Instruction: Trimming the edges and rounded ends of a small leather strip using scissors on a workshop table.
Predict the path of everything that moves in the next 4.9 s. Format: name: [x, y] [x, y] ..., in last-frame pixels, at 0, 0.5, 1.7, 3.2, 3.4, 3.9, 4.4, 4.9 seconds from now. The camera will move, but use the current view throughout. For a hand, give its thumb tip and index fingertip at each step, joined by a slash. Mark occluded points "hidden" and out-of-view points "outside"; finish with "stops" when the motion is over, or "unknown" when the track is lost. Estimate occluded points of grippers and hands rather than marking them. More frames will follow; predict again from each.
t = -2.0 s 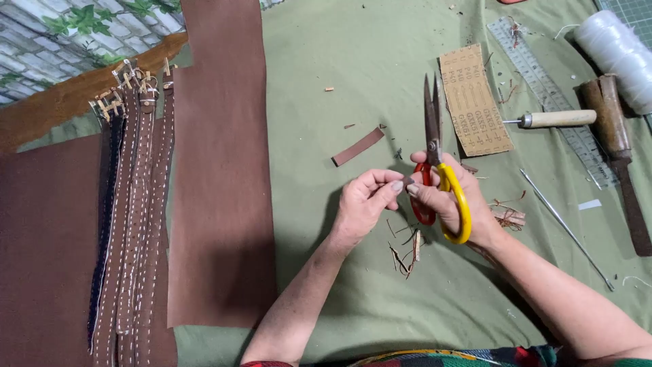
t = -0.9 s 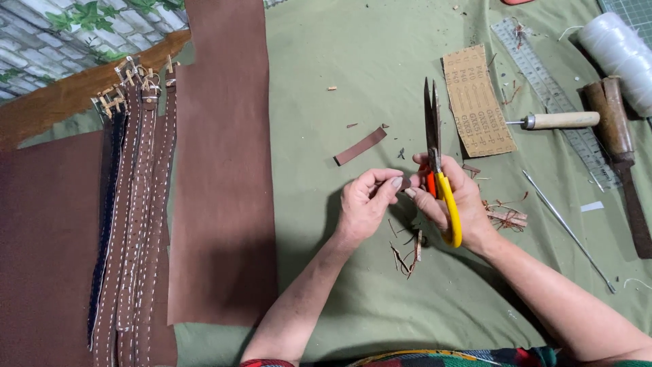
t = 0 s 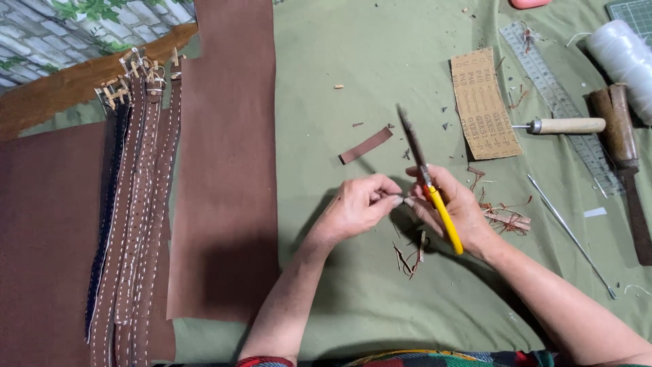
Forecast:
scissors with yellow and red handles: [427, 179] [408, 187] [409, 190] [411, 190] [412, 190] [412, 190] [411, 192] [409, 196]
small rounded brown leather piece: [403, 196] [355, 151] [366, 159] [366, 162] [365, 162] [362, 164] [364, 169] [358, 173]
left hand: [394, 203]/[397, 197] [350, 156]/[354, 154] [368, 165]/[371, 163] [367, 164]/[369, 163] [367, 165]/[367, 164] [363, 168]/[363, 166] [370, 171]/[369, 169] [362, 180]/[362, 176]
right hand: [411, 204]/[411, 170] [387, 223]/[407, 171] [389, 218]/[404, 175] [401, 214]/[408, 183] [401, 212]/[407, 181] [413, 213]/[406, 183] [407, 217]/[406, 180] [409, 217]/[404, 188]

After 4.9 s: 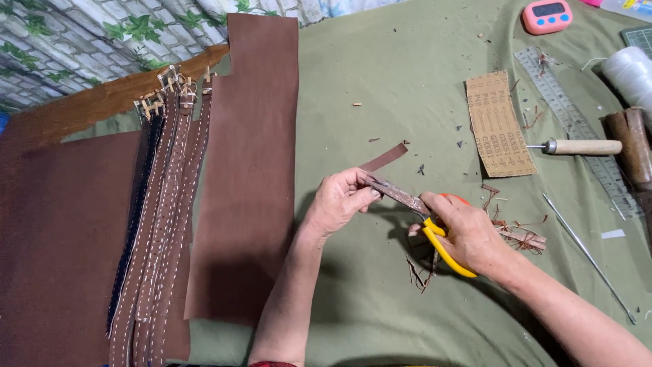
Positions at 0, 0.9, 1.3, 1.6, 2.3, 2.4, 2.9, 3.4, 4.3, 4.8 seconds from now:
small rounded brown leather piece: [374, 186] [386, 174] [382, 174] [381, 173] [379, 176] [379, 177] [374, 178] [383, 174] [377, 174] [376, 180]
left hand: [378, 192]/[378, 188] [386, 176]/[388, 172] [384, 178]/[386, 174] [383, 177]/[385, 174] [381, 180]/[383, 178] [382, 180]/[383, 177] [380, 182]/[381, 180] [385, 178]/[384, 172] [380, 179]/[383, 181] [382, 184]/[385, 183]
right hand: [423, 231]/[418, 202] [411, 225]/[422, 195] [410, 229]/[423, 198] [413, 227]/[423, 197] [414, 230]/[423, 200] [417, 229]/[424, 201] [425, 229]/[420, 201] [418, 226]/[422, 198] [417, 230]/[422, 204] [414, 233]/[422, 204]

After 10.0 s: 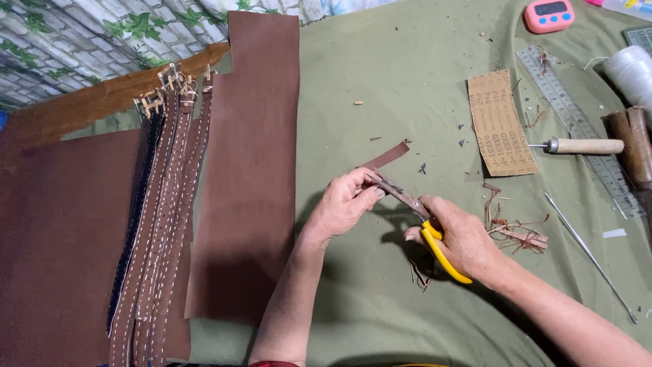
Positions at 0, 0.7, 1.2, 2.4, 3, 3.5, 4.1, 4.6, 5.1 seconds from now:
scissors with yellow and red handles: [422, 212] [428, 205] [427, 207] [427, 206] [436, 198] [429, 204] [430, 205] stops
small rounded brown leather piece: [376, 183] [390, 174] [389, 175] [389, 175] [388, 173] [380, 175] [380, 177] [381, 175] [376, 179]
left hand: [382, 189]/[385, 187] [392, 178]/[396, 182] [388, 177]/[392, 183] [391, 178]/[394, 182] [388, 175]/[389, 168] [381, 179]/[381, 177] [383, 182]/[384, 174] [384, 179]/[385, 176] [380, 184]/[381, 180]
right hand: [410, 236]/[421, 208] [411, 225]/[422, 200] [411, 226]/[422, 205] [417, 224]/[421, 204] [421, 221]/[430, 195] [412, 234]/[425, 196] [427, 229]/[424, 194] [417, 228]/[424, 199] [424, 228]/[423, 205]

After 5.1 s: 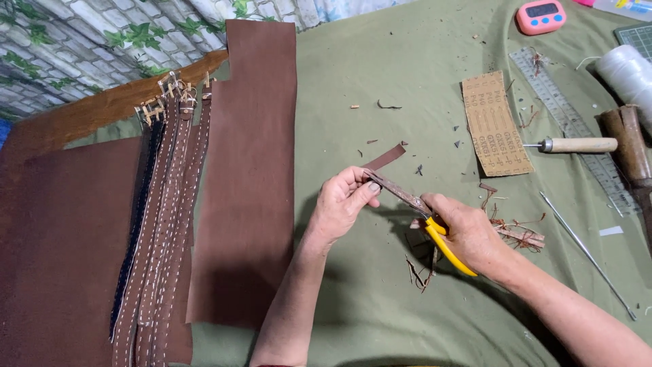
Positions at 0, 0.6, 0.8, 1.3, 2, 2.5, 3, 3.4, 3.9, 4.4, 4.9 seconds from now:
scissors with yellow and red handles: [425, 210] [429, 205] [440, 184] [443, 185] [435, 199] [446, 187] [460, 167] [458, 169] [450, 175] [456, 180] [449, 180]
small rounded brown leather piece: [372, 180] [385, 183] [386, 175] [403, 196] [412, 203] [414, 203] [419, 206] [422, 203] [416, 205] [420, 207] [415, 201]
left hand: [376, 185]/[377, 181] [387, 183]/[388, 180] [382, 178]/[384, 166] [401, 196]/[397, 192] [417, 204]/[413, 205] [418, 209]/[412, 202] [410, 210]/[411, 203] [401, 197]/[416, 202] [405, 203]/[411, 196] [419, 209]/[417, 202] [413, 207]/[414, 199]
right hand: [421, 228]/[419, 205] [417, 222]/[420, 204] [430, 201]/[428, 192] [425, 206]/[437, 170] [420, 207]/[427, 180] [422, 204]/[428, 176] [435, 191]/[439, 167] [433, 199]/[437, 171] [429, 202]/[429, 180] [426, 207]/[435, 179] [423, 210]/[428, 180]

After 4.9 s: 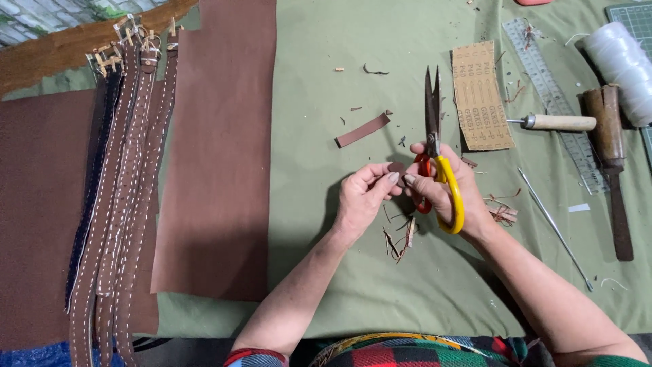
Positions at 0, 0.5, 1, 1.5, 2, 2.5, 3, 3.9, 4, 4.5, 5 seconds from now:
scissors with yellow and red handles: [433, 150] [430, 155] [421, 149] [417, 156] [416, 162] [415, 163] stops
small rounded brown leather piece: [397, 171] [380, 155] [349, 104] [362, 111] [367, 120] [367, 121] [366, 118] [367, 122] [367, 122] [364, 126] [371, 125]
left hand: [395, 177]/[396, 169] [373, 161]/[367, 159] [360, 111]/[357, 112] [370, 122]/[368, 118] [382, 132]/[374, 121] [383, 133]/[373, 124] [379, 132]/[369, 117] [377, 138]/[367, 110] [377, 137]/[367, 109] [374, 144]/[368, 112] [374, 138]/[371, 129]
right hand: [405, 179]/[412, 149] [410, 177]/[411, 146] [405, 176]/[416, 136] [394, 188]/[413, 147] [396, 187]/[413, 152] [395, 190]/[412, 156] [397, 190]/[412, 157] [397, 193]/[411, 162] stops

